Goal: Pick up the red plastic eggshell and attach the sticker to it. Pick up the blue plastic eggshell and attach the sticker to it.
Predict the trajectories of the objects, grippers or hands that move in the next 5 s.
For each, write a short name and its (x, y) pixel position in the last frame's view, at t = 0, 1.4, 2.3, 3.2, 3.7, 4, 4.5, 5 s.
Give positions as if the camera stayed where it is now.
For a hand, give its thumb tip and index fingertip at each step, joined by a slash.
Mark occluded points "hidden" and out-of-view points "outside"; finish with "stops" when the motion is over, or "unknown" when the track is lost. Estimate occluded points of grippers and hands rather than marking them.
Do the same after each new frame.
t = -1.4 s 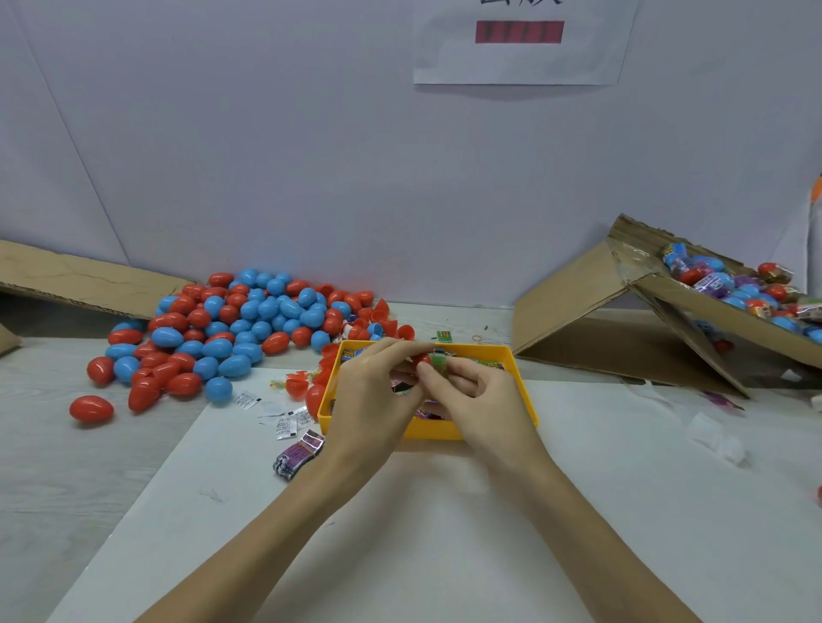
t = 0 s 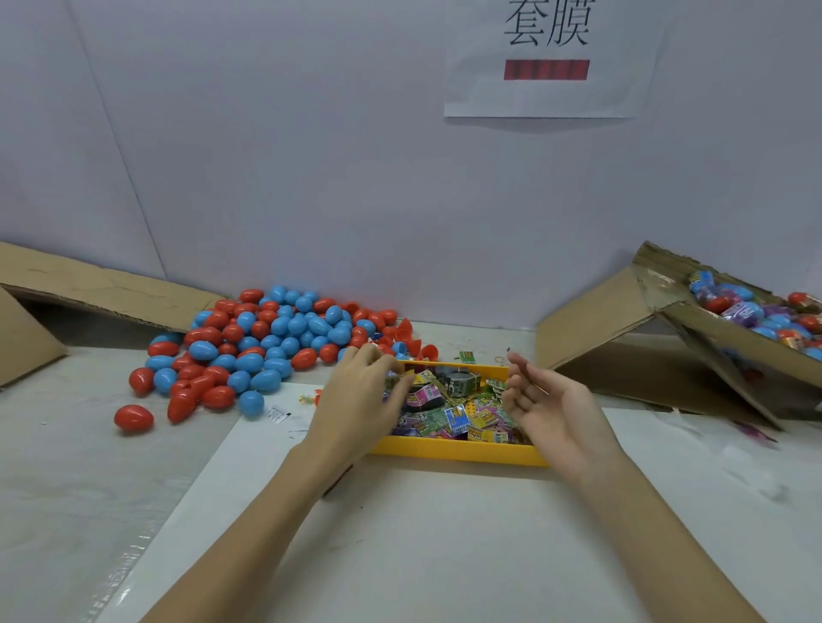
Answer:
blue plastic egg: hidden (446, 395) (459, 381) (435, 376) (427, 376) (431, 376) (422, 382) (418, 387)
left hand: (411, 372)/(401, 367) (456, 406)/(450, 367) (450, 387)/(458, 365) (427, 362)/(435, 367) (445, 377)/(444, 363) (449, 375)/(450, 365) (463, 384)/(449, 380) (444, 389)/(443, 385)
right hand: (519, 366)/(500, 356) (464, 390)/(456, 370) (481, 376)/(474, 367) (463, 407)/(455, 423) (455, 406)/(448, 413) (456, 412)/(450, 418) (486, 374)/(463, 376) (480, 381)/(459, 389)

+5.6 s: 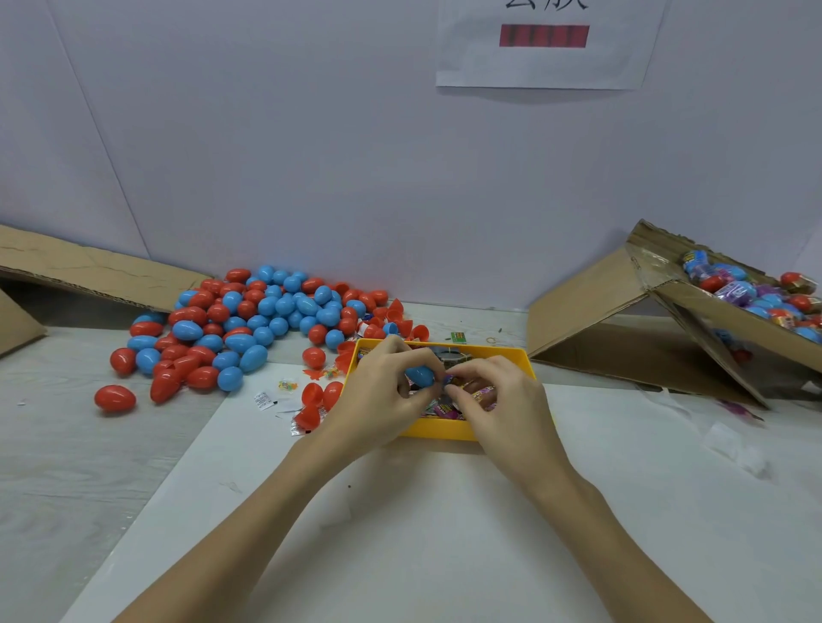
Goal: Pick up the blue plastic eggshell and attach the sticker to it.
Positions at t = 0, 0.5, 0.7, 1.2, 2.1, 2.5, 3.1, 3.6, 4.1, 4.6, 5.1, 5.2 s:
blue plastic egg: (420, 374) (411, 371) (409, 379) (411, 369) (448, 370) (447, 358) (450, 349) (452, 347) (454, 346) (453, 355) (453, 369) (454, 369)
blue printed sticker sleeve: hidden (454, 376) (472, 366) (455, 366) (472, 370) (466, 361) (464, 344) (462, 345) (463, 359) (455, 365) (455, 374) (457, 373)
left hand: (444, 385)/(445, 375) (444, 379)/(437, 373) (445, 389)/(437, 382) (447, 365)/(442, 363) (457, 387)/(453, 355) (455, 363)/(452, 333) (451, 351)/(447, 332) (456, 358)/(450, 326) (458, 364)/(469, 318) (448, 353)/(465, 322) (448, 351)/(468, 331) (448, 352)/(468, 333)
right hand: (449, 385)/(447, 372) (470, 370)/(466, 364) (492, 361)/(485, 356) (471, 365)/(469, 354) (482, 352)/(480, 367) (479, 351)/(471, 357) (474, 355)/(475, 336) (468, 358)/(470, 336) (469, 350)/(456, 342) (461, 351)/(440, 352) (456, 356)/(429, 361) (458, 356)/(432, 362)

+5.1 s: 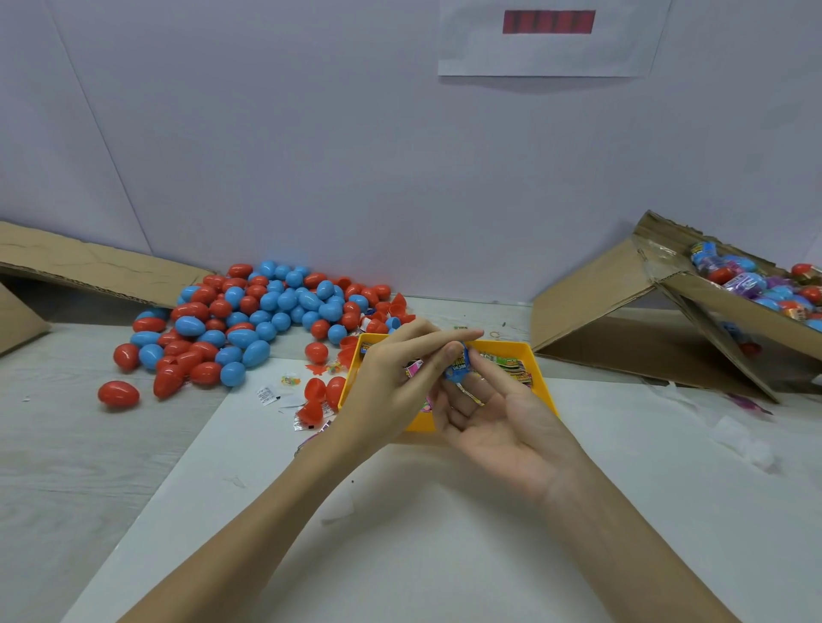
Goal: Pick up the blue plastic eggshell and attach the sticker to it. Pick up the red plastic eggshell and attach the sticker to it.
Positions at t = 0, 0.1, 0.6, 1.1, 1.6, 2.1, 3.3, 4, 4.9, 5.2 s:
red plastic egg: (317, 352) (317, 352) (317, 352) (317, 352) (317, 352) (317, 352) hidden (412, 353) (418, 346) (423, 352)
left hand: (451, 346)/(472, 325) (451, 346)/(472, 326) (462, 371)/(471, 335) (464, 386)/(469, 351) (457, 393)/(463, 369) (468, 383)/(471, 345) (323, 352)/(331, 335) (424, 347)/(415, 336) (411, 331)/(429, 344) (427, 348)/(429, 328)
right hand: (459, 350)/(432, 356) (461, 350)/(435, 356) (473, 342)/(449, 347) (454, 369)/(462, 352) (444, 379)/(463, 358) (471, 364)/(467, 356) (511, 345)/(488, 342) (449, 383)/(442, 384) (480, 358)/(480, 353) (479, 355)/(483, 352)

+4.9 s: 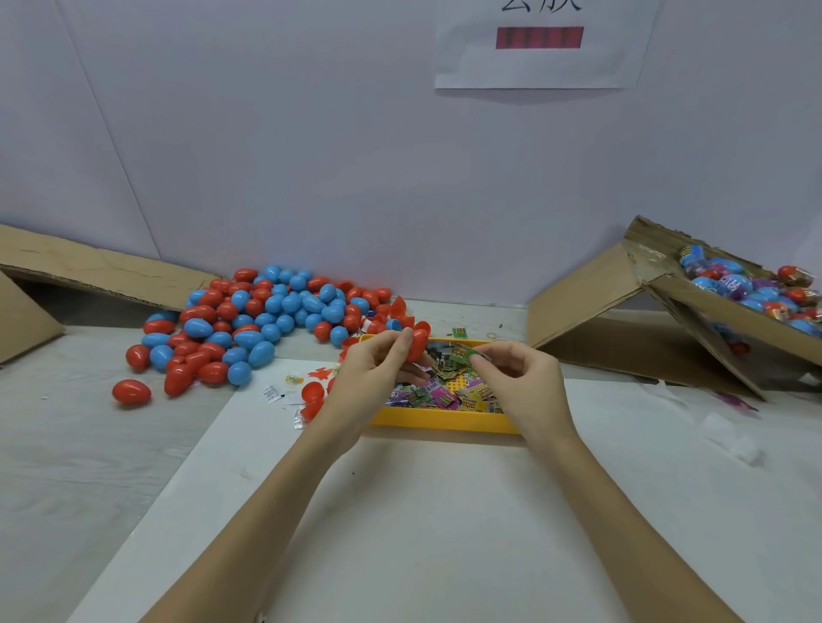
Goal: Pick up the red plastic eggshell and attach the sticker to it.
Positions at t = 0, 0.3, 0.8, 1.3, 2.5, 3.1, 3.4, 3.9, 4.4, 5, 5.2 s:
red plastic egg: (415, 344) (419, 350) (433, 355) (440, 360) (437, 362) (442, 356) (441, 354) (447, 339) (451, 348) (446, 354) (446, 361)
green printed sticker sleeve: (467, 355) (478, 349) (458, 361) (459, 353) (453, 361) (454, 349) (457, 348) (455, 351) (452, 359) (450, 355) (460, 357)
left hand: (409, 331)/(426, 344) (424, 348)/(426, 329) (427, 352)/(436, 334) (444, 364)/(445, 342) (446, 368)/(442, 332) (448, 366)/(444, 339) (450, 370)/(449, 324) (445, 351)/(454, 317) (442, 348)/(456, 323) (452, 369)/(453, 330) (447, 377)/(458, 348)
right hand: (475, 357)/(475, 352) (474, 354)/(478, 351) (465, 361)/(465, 357) (465, 357)/(457, 367) (459, 357)/(444, 366) (453, 356)/(459, 342) (456, 353)/(452, 347) (458, 341)/(439, 342) (452, 343)/(432, 354) (460, 344)/(436, 353) (441, 360)/(436, 359)

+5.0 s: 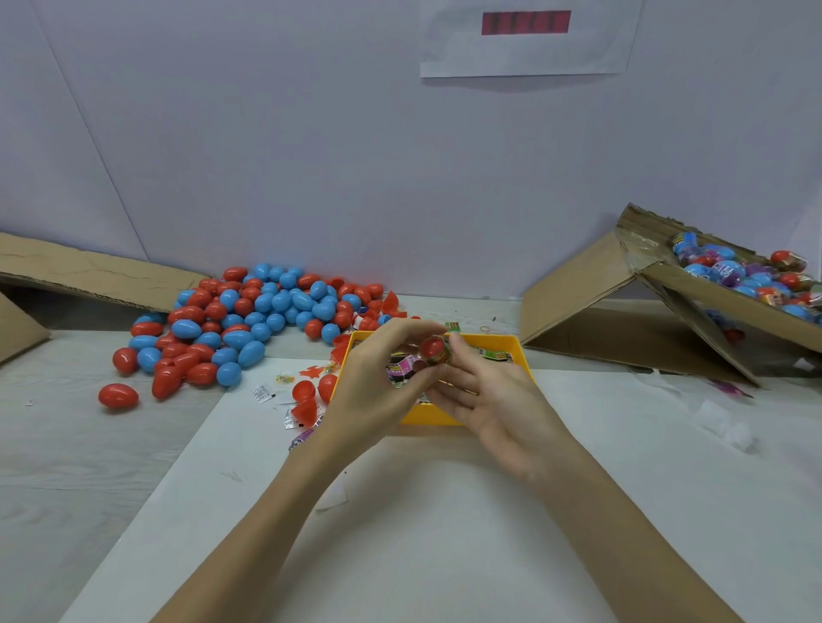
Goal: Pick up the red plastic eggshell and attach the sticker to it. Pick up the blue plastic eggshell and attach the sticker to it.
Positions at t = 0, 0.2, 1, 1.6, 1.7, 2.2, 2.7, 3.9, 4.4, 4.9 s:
red plastic egg: (434, 349) (435, 356) (439, 362) (442, 355) (441, 356) (490, 300) (673, 245) stops
blue plastic egg: (250, 355) (250, 355) (250, 355) (250, 355) (250, 355) (250, 355) (250, 355) (407, 352) (422, 348) (427, 351)
left hand: (443, 364)/(442, 325) (438, 372)/(448, 342) (442, 379)/(446, 344) (439, 376)/(440, 343) (439, 378)/(439, 343) (461, 373)/(432, 318) (381, 339)/(375, 337) (419, 365)/(414, 331) (415, 349)/(424, 327) (421, 351)/(426, 336)
right hand: (450, 339)/(426, 348) (431, 355)/(426, 354) (426, 354)/(444, 341) (424, 358)/(446, 341) (426, 359)/(444, 341) (479, 297)/(482, 293) (502, 324)/(485, 321) (465, 357)/(477, 309) (434, 363)/(440, 330) (452, 355)/(450, 325)

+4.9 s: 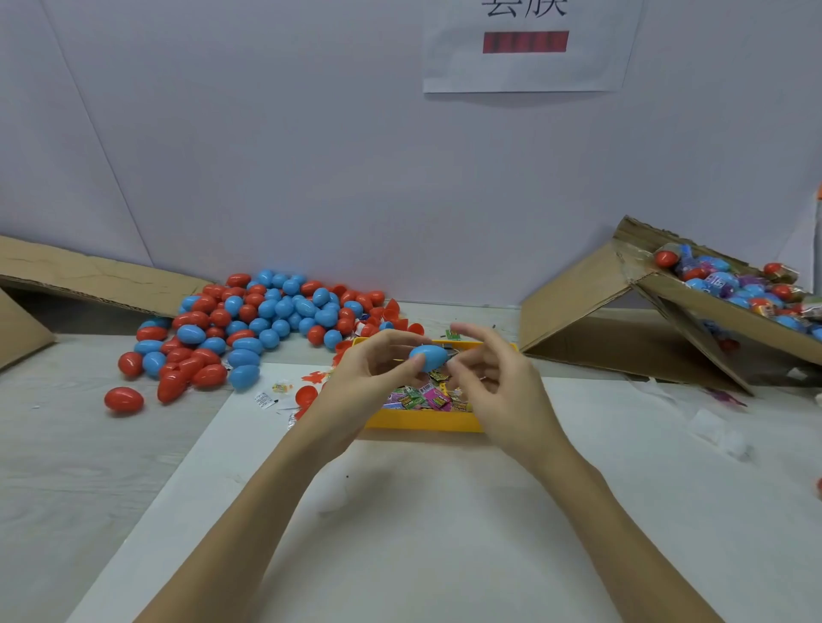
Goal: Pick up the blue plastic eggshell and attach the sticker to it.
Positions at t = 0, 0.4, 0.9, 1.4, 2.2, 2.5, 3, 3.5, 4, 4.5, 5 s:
blue plastic egg: (429, 357) (414, 356) (414, 361) (401, 366) (416, 362) (406, 374) (410, 363) (437, 366) (442, 362) (443, 355) (442, 345)
yellow-green printed sticker sleeve: hidden (467, 383) (464, 375) (436, 367) (435, 384) (443, 372) (445, 374) (457, 367) (454, 356) (455, 352) (447, 358)
left hand: (423, 358)/(427, 343) (409, 348)/(414, 342) (415, 356)/(417, 341) (433, 362)/(427, 360) (430, 395)/(432, 383) (442, 376)/(434, 368) (428, 369)/(437, 358) (445, 373)/(440, 348) (444, 371)/(440, 340) (449, 374)/(440, 339) (439, 360)/(436, 307)
right hand: (453, 362)/(451, 332) (477, 372)/(467, 386) (474, 372)/(470, 371) (447, 373)/(436, 368) (441, 384)/(439, 373) (452, 369)/(451, 366) (453, 367)/(458, 377) (464, 353)/(460, 361) (466, 356)/(463, 340) (462, 357)/(460, 344) (451, 349)/(431, 347)

